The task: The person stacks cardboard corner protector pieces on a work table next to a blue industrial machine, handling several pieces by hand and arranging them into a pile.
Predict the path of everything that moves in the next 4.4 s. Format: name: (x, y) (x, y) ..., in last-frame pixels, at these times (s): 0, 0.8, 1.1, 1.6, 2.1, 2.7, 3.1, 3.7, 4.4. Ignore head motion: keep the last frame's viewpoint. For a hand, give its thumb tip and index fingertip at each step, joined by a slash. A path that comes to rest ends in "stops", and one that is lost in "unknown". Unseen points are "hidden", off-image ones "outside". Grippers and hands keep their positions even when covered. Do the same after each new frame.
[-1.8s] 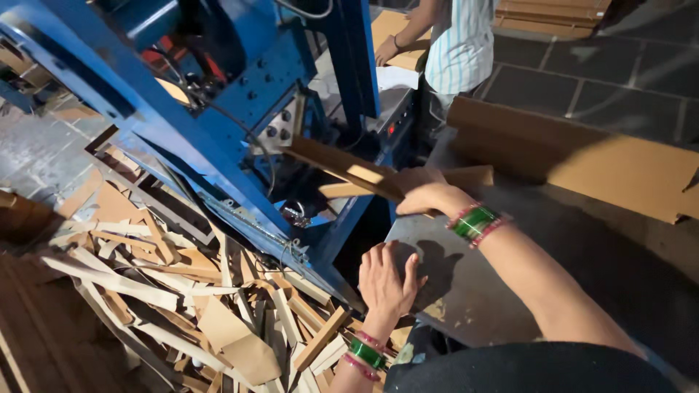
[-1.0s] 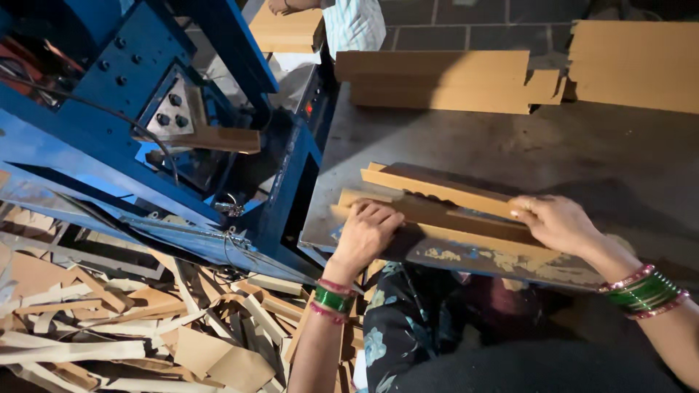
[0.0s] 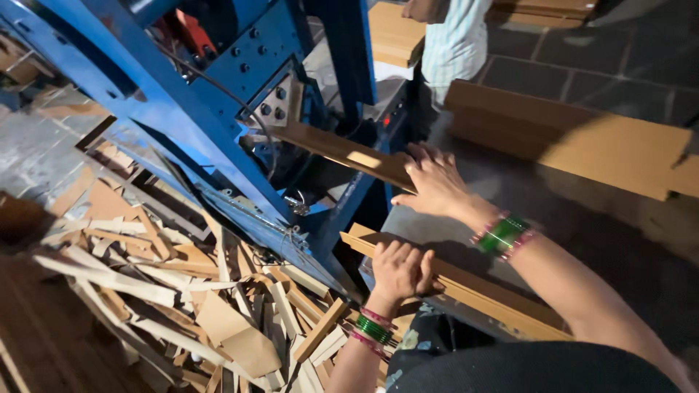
stack of cardboard corner protectors: (459, 285) (452, 286) (455, 287) (449, 279) (435, 265) (434, 274) (441, 292) (441, 292) (461, 275)
brown cardboard corner protector: (355, 158) (454, 277) hidden hidden hidden hidden hidden hidden hidden
brown cardboard corner protector: hidden (314, 139) (314, 139) (314, 139) (344, 135) (432, 266) hidden hidden hidden
brown cardboard corner protector: hidden hidden hidden hidden hidden (295, 143) (295, 143) (295, 143) (376, 182)
left hand: (429, 252)/(416, 265) (441, 263)/(419, 265) (428, 257)/(414, 265) (431, 266)/(416, 273) (430, 263)/(416, 271) (435, 270)/(422, 248) (336, 259)/(313, 221) (408, 246)/(390, 219) (429, 249)/(422, 238)
right hand: (395, 202)/(401, 157) (504, 332)/(486, 283) (480, 270)/(471, 224) (398, 203)/(408, 156) (397, 194)/(400, 158) (507, 325)/(494, 289) (590, 338)/(581, 291) (585, 303)/(592, 270) (404, 223)/(413, 186)

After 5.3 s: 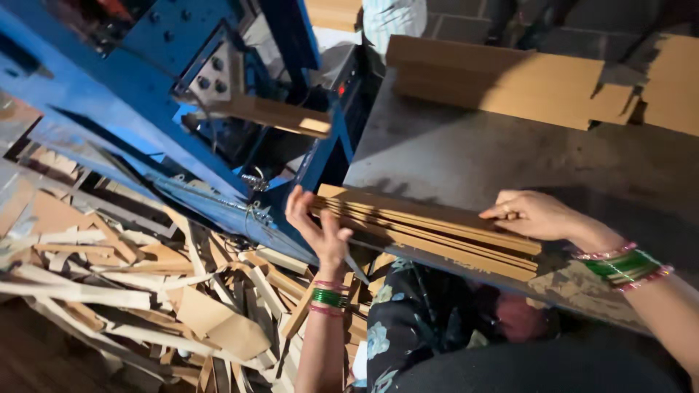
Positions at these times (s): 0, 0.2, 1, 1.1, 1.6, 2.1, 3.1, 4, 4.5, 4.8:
stack of cardboard corner protectors: (428, 231) (422, 237) (422, 225) (428, 233) (486, 175) (562, 30) (519, 59) stops
brown cardboard corner protector: (273, 115) (273, 115) (273, 115) (273, 115) (273, 115) (273, 115) (273, 115) (273, 115) (273, 115) (335, 144)
left hand: (331, 210)/(309, 194) (272, 203)/(275, 186) (323, 191)/(317, 205) (331, 205)/(326, 211) (326, 206)/(328, 198) (422, 221)/(407, 202) (417, 226)/(399, 203) (436, 228)/(413, 210) (421, 221)/(398, 210) (423, 223)/(401, 207)
right hand: (501, 227)/(484, 218) (536, 199)/(522, 181) (443, 271)/(452, 229) (433, 265)/(434, 219) (495, 219)/(520, 182) (555, 68)/(553, 10) (475, 96)/(493, 35) (375, 173)/(360, 104) (362, 183)/(354, 137) (377, 179)/(369, 152)

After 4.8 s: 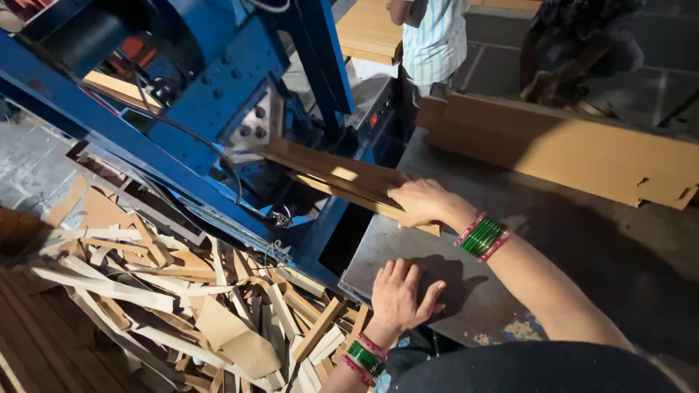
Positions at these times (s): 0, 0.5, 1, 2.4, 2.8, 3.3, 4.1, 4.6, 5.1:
brown cardboard corner protector: (364, 203) (452, 261) (502, 314) (445, 265) hidden hidden hidden hidden hidden
stack of cardboard corner protectors: (349, 177) (462, 242) (507, 264) (461, 302) (477, 306) (428, 285) (426, 295) (422, 297) (465, 321)
brown cardboard corner protector: hidden (377, 197) (377, 197) (377, 197) (377, 197) (377, 197) (353, 181) (457, 234) (464, 290)
brown cardboard corner protector: hidden hidden hidden (340, 179) (340, 179) (340, 179) (331, 179) (437, 244) (448, 306)
left hand: (443, 290)/(423, 267) (433, 296)/(427, 262) (442, 326)/(455, 312) (385, 285)/(389, 272) (442, 323)/(430, 295) (400, 264)/(391, 270) (396, 271)/(388, 274) (395, 265)/(385, 277) (438, 295)/(422, 303)
right hand: (402, 232)/(397, 202) (533, 306)/(492, 268) (556, 302)/(559, 280) (530, 353)/(530, 335) (558, 343)/(586, 320) (473, 286)/(482, 258) (410, 212)/(406, 200) (513, 280)/(519, 257) (535, 333)/(538, 314)

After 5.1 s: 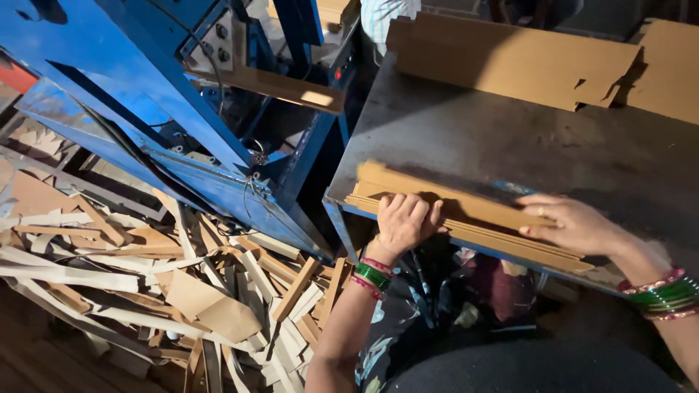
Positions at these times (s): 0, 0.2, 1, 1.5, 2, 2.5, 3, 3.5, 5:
stack of cardboard corner protectors: (464, 226) (463, 225) (501, 193) (470, 107) (622, 5) (529, 21) (511, 28) stops
brown cardboard corner protector: (284, 88) (284, 88) (284, 88) (284, 88) (284, 88) (284, 88) (375, 94) (463, 141) hidden
stack of cardboard corner protectors: hidden hidden (260, 78) (260, 78) (260, 78) (260, 78) (338, 134) (346, 135) (546, 222)
left hand: (441, 200)/(426, 210) (454, 222)/(439, 194) (469, 218)/(468, 184) (482, 208)/(470, 180) (461, 198)/(444, 175) (459, 200)/(441, 178) (378, 173)/(365, 148) (406, 182)/(401, 150) (536, 243)/(542, 234)
right hand: (525, 229)/(525, 215) (521, 235)/(515, 234) (553, 254)/(579, 239) (464, 168)/(493, 105) (585, 38)/outside (495, 46)/outside (364, 125)/(361, 117) (499, 166)/(491, 155) (551, 185)/(546, 173)

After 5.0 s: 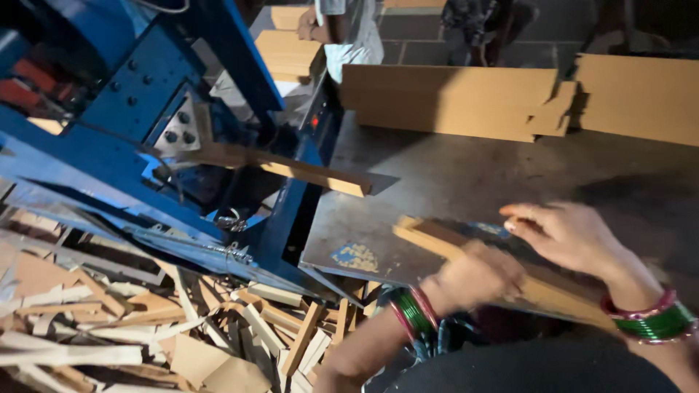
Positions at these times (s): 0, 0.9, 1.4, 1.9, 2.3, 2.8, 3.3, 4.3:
stack of cardboard corner protectors: (502, 273) (381, 261) (377, 270) (371, 268) (371, 268) (378, 265) (365, 257) (459, 176)
brown cardboard corner protector: (306, 174) (423, 194) (390, 257) hidden hidden hidden hidden hidden
brown cardboard corner protector: (213, 155) (213, 155) (213, 155) (264, 181) (375, 220) (316, 270) hidden hidden
brown cardboard corner protector: hidden hidden hidden (194, 163) (194, 163) (194, 163) (261, 161) hidden
left hand: (507, 286)/(512, 276) (370, 238)/(362, 250) (375, 257)/(359, 251) (371, 251)/(360, 253) (371, 253)/(362, 246) (375, 248)/(367, 249) (379, 250)/(366, 257) (377, 176)/(389, 203)
right hand: (508, 230)/(504, 217) (489, 234)/(486, 224) (458, 277)/(436, 263) (347, 195)/(343, 178) (481, 230)/(472, 204) (413, 260)/(398, 242) (321, 183)/(323, 155) (522, 236)/(604, 168)

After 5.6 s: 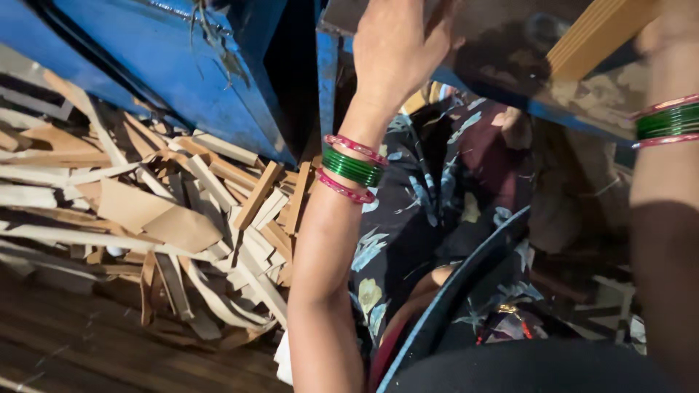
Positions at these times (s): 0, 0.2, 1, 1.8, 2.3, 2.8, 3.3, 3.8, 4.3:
brown cardboard corner protector: outside outside outside outside outside outside outside outside (607, 5)
left hand: (455, 12)/outside (497, 12)/outside outside (513, 33)/outside (433, 20)/outside (465, 46)/(483, 27) (628, 153)/(688, 136) (547, 132)/(590, 101) (572, 75)/(606, 59)

